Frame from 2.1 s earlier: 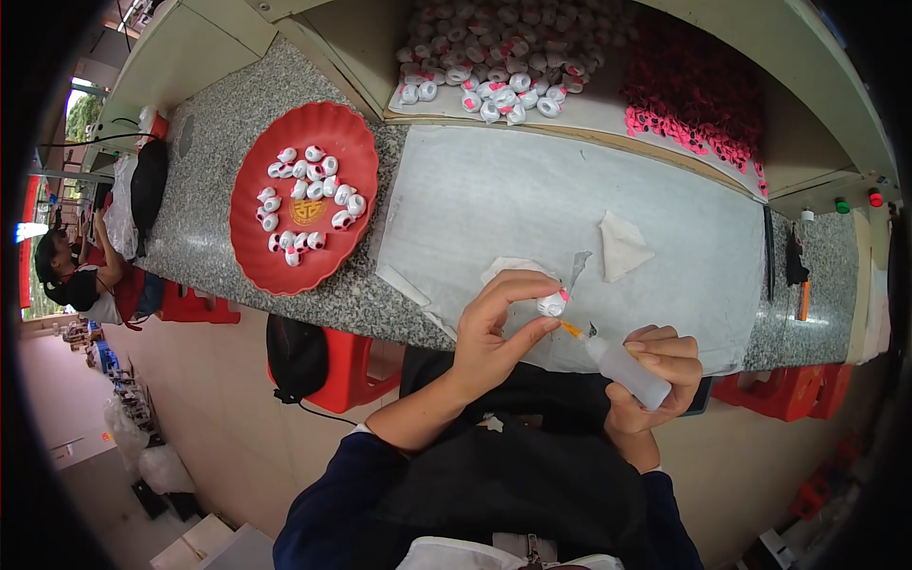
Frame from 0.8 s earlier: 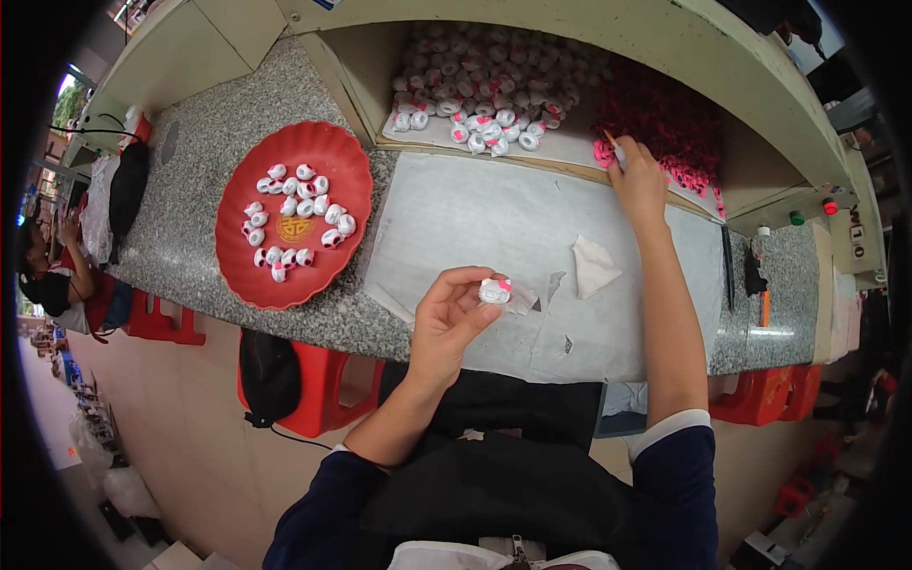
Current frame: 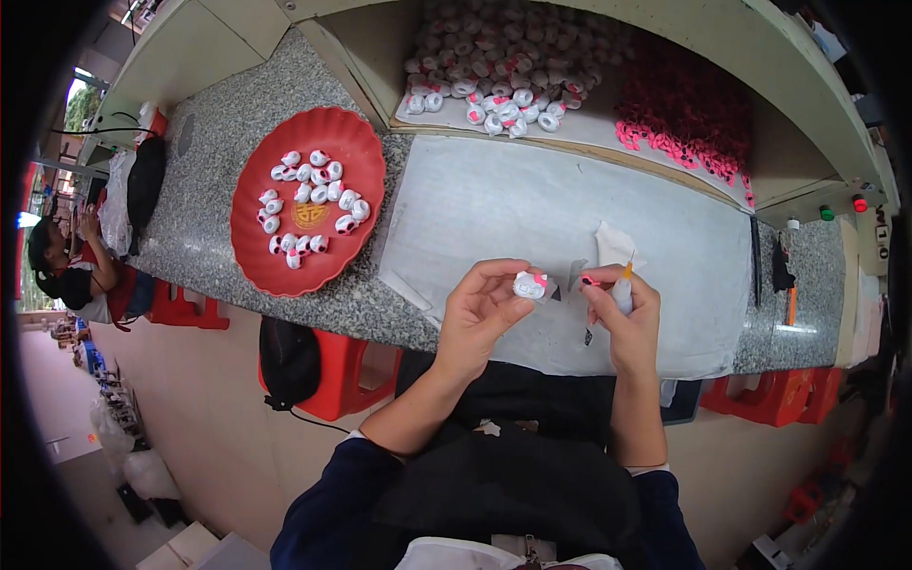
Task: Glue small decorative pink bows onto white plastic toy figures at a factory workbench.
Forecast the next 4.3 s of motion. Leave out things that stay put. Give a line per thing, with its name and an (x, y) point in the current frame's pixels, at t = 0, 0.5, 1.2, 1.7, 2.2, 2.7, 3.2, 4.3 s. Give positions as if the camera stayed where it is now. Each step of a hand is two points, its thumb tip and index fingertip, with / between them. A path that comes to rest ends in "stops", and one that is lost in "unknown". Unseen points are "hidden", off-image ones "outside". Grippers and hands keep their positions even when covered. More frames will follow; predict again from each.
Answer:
translucent glue bottle with orange nozzle: (621, 292) (608, 314) (595, 325) (593, 327) (584, 321) (577, 313) (619, 312) (620, 378)
white plastic toy head: (530, 285) (542, 297) (542, 312) (551, 324) (546, 316) (484, 288) (290, 212) (290, 212)
small pink and black decoration: (590, 281) (556, 318) (549, 319) (554, 335) (550, 327) hidden hidden hidden
left hand: (529, 305)/(523, 265) (536, 316)/(540, 288) (535, 330)/(534, 297) (537, 346)/(544, 313) (539, 334)/(545, 302) (478, 300)/(470, 276) (543, 123)/(554, 112) (532, 324)/(527, 278)
right hand: (589, 288)/(591, 279) (566, 324)/(577, 319) (551, 332)/(569, 302) (553, 343)/(558, 312) (552, 332)/(554, 304) (550, 318)/(556, 286) (617, 325)/(622, 279) (584, 402)/(644, 374)

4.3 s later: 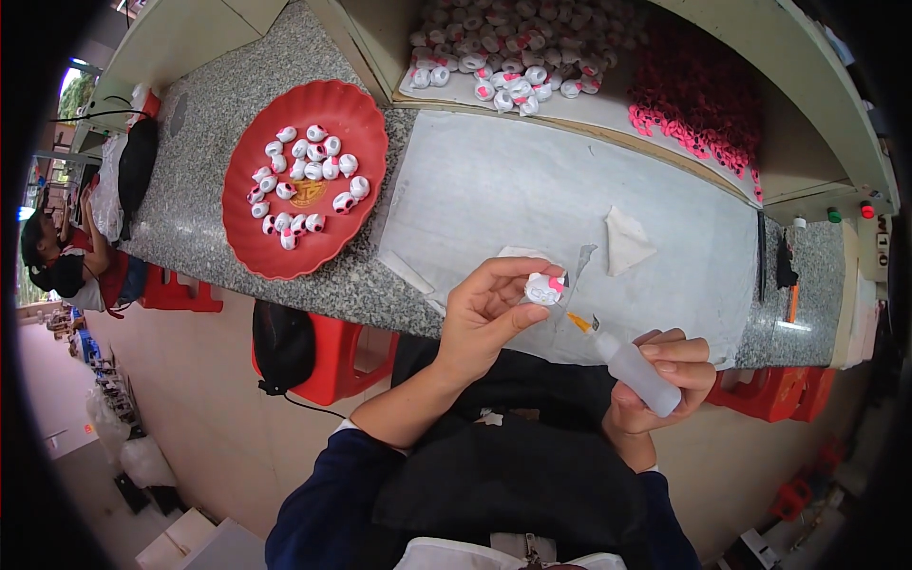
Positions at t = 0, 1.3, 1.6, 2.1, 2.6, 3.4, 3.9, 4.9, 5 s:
translucent glue bottle with orange nozzle: (636, 372) (628, 377) (630, 374) (629, 371) (678, 179) (646, 295) (645, 306) (613, 311) (616, 309)
white plastic toy head: (544, 288) (549, 294) (550, 294) (554, 294) (490, 251) (537, 266) (551, 280) (560, 305) (563, 310)
small pink and black decoration: hidden hidden hidden hidden hidden (583, 281) (588, 298) (565, 316) (568, 321)
left hand: (545, 312)/(540, 262) (551, 317)/(547, 270) (550, 320)/(549, 271) (554, 316)/(563, 276) (498, 273)/(485, 223) (541, 292)/(536, 244) (553, 304)/(551, 262) (547, 321)/(555, 287) (548, 325)/(558, 293)
right hand: (598, 396)/(661, 368) (596, 399)/(653, 376) (599, 397)/(654, 373) (598, 391)/(652, 369) (657, 188)/(665, 163) (603, 279)/(602, 276) (600, 296)/(607, 291) (561, 324)/(569, 286) (568, 323)/(571, 288)

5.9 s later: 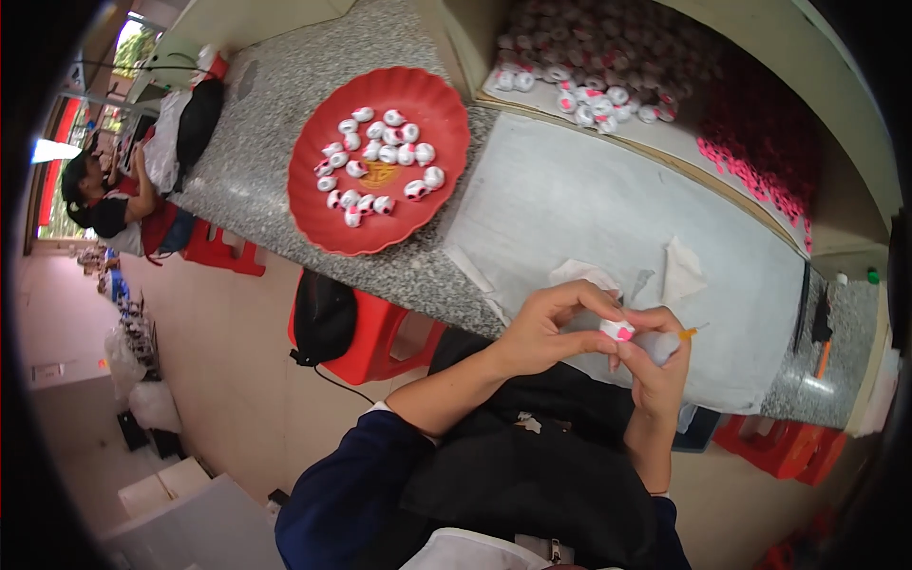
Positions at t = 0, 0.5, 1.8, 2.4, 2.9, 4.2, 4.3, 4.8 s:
translucent glue bottle with orange nozzle: (664, 343) (671, 326) (726, 354) (669, 388) (664, 390) (666, 385) (667, 384) (738, 184)
white plastic toy head: (617, 329) hidden (342, 182) stops
white plastic toy head: hidden hidden (606, 294) (604, 297) (601, 297) (608, 298) (608, 298) (574, 263)
left hand: (603, 340)/(610, 313) (452, 196)/(430, 165) (600, 314)/(616, 279) (599, 320)/(603, 275) (598, 321)/(603, 276) (600, 322)/(612, 284) (601, 322)/(612, 283) (572, 286)/(571, 238)
right hand: (615, 343)/(623, 316) (636, 324)/(651, 272) (721, 366)/(738, 344) (626, 399)/(686, 384) (622, 403)/(682, 386) (626, 394)/(682, 380) (627, 392)/(683, 380) (730, 183)/(736, 168)

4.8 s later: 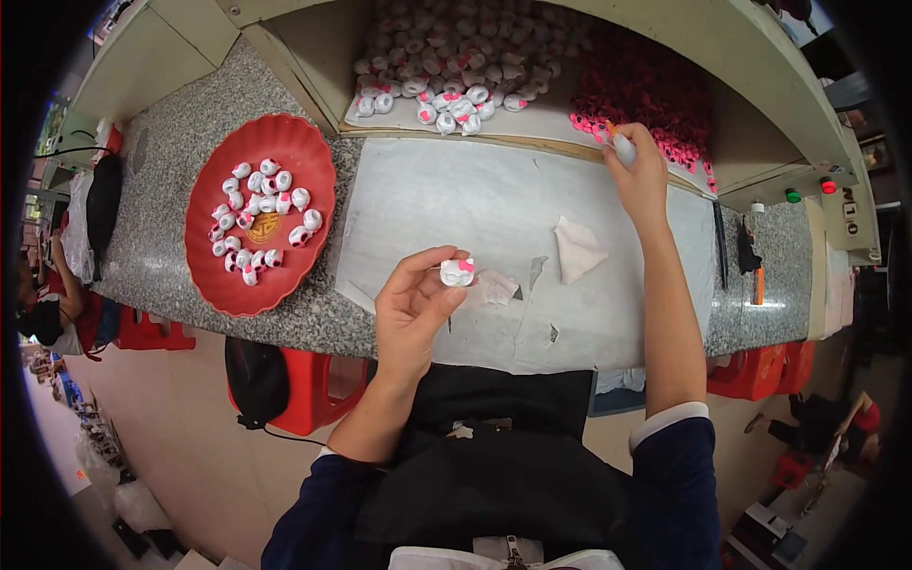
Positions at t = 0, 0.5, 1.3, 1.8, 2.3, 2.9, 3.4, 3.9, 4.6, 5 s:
translucent glue bottle with orange nozzle: (623, 148) (634, 211) (567, 310) (559, 316) (559, 321) (563, 323) (573, 327) (570, 302) (609, 313) (623, 300)
white plastic toy head: (457, 271) (467, 270) (506, 299) (511, 312) (514, 324) (518, 317) (525, 328) hidden hidden hidden
small pink and black decoration: hidden (592, 189) (510, 310) (514, 322) (516, 334) (522, 327) hidden hidden hidden hidden
left hand: (462, 294)/(449, 248) (468, 292)/(458, 250) (501, 315)/(506, 286) (502, 331)/(510, 300) (501, 338)/(510, 309) (506, 334)/(514, 303) (518, 349)/(523, 319) (289, 247)/(264, 227) (535, 104)/(542, 91) (550, 257)/(553, 232)
right hand: (614, 148)/(618, 132) (604, 203)/(609, 198) (524, 311)/(534, 297) (512, 333)/(513, 293) (513, 339)/(516, 306) (522, 329)/(521, 300) (531, 342)/(529, 312) (537, 308)/(535, 265) (607, 321)/(603, 282) (627, 311)/(626, 270)

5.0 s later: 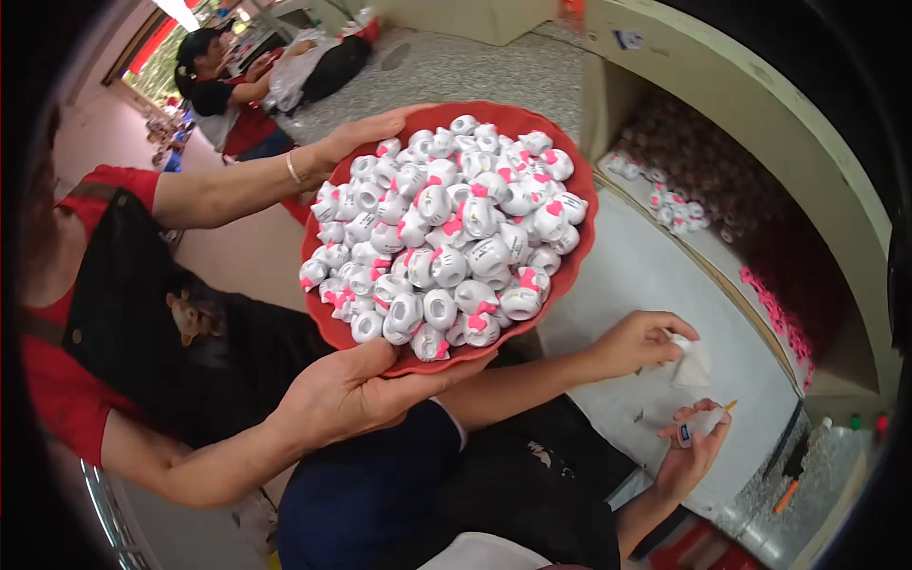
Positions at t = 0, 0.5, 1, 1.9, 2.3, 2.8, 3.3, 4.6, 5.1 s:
translucent glue bottle with orange nozzle: (703, 423) (708, 440) (734, 450) (740, 453) (736, 452) (733, 453) (734, 456) (667, 435) (661, 435)
white plastic toy head: (678, 343) (631, 370) hidden hidden hidden (639, 315) hidden (633, 353) (633, 356)
left hand: (679, 356)/(691, 341) (629, 381)/(643, 365) (770, 282)/(761, 277) (748, 315)/(753, 302) (679, 360)/(697, 344) (643, 319)/(649, 305) (680, 305)/(691, 299) (623, 368)/(637, 337) (623, 372)/(637, 340)
right hand: (702, 431)/(717, 404) (706, 445)/(722, 423) (725, 452)/(742, 439) (727, 456)/(743, 443) (728, 454)/(743, 443) (727, 454)/(746, 441) (727, 455)/(744, 445) (628, 439)/(684, 437) (629, 437)/(676, 444)

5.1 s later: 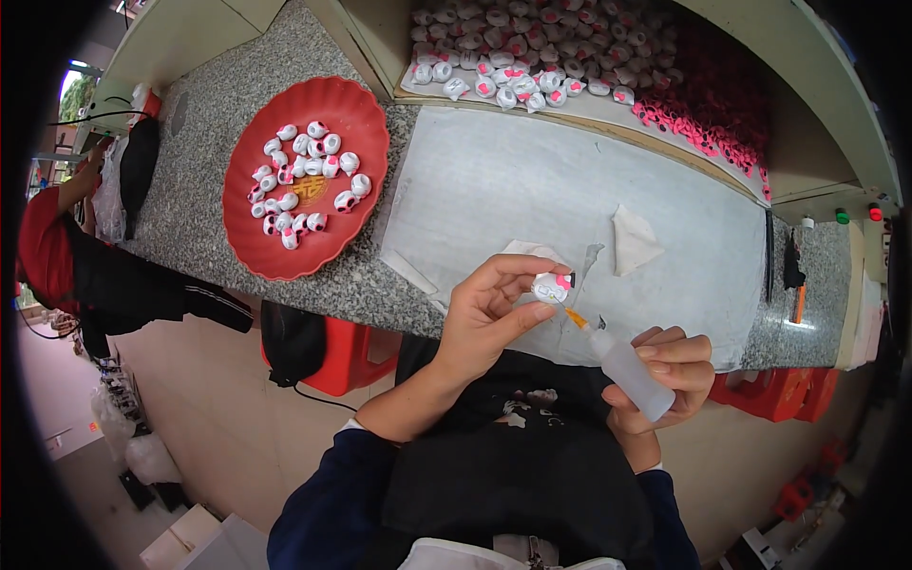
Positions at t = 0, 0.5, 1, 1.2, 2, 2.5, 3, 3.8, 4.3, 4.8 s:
translucent glue bottle with orange nozzle: (631, 373) (639, 372) (636, 374) (656, 328) (690, 203) (700, 142) (638, 321) (613, 329) (625, 329) (631, 333)
white plastic toy head: (551, 286) (553, 288) (558, 292) (560, 295) (500, 259) (525, 261) (563, 285) (571, 312) (576, 317) (583, 320)
left hand: (549, 311)/(546, 265) (552, 313)/(549, 268) (556, 318)/(559, 273) (554, 317)/(563, 278) (505, 284)/(495, 241) (524, 286)/(515, 242) (556, 303)/(561, 269) (559, 333)/(570, 297) (561, 338)/(578, 301) (569, 337)/(579, 300)

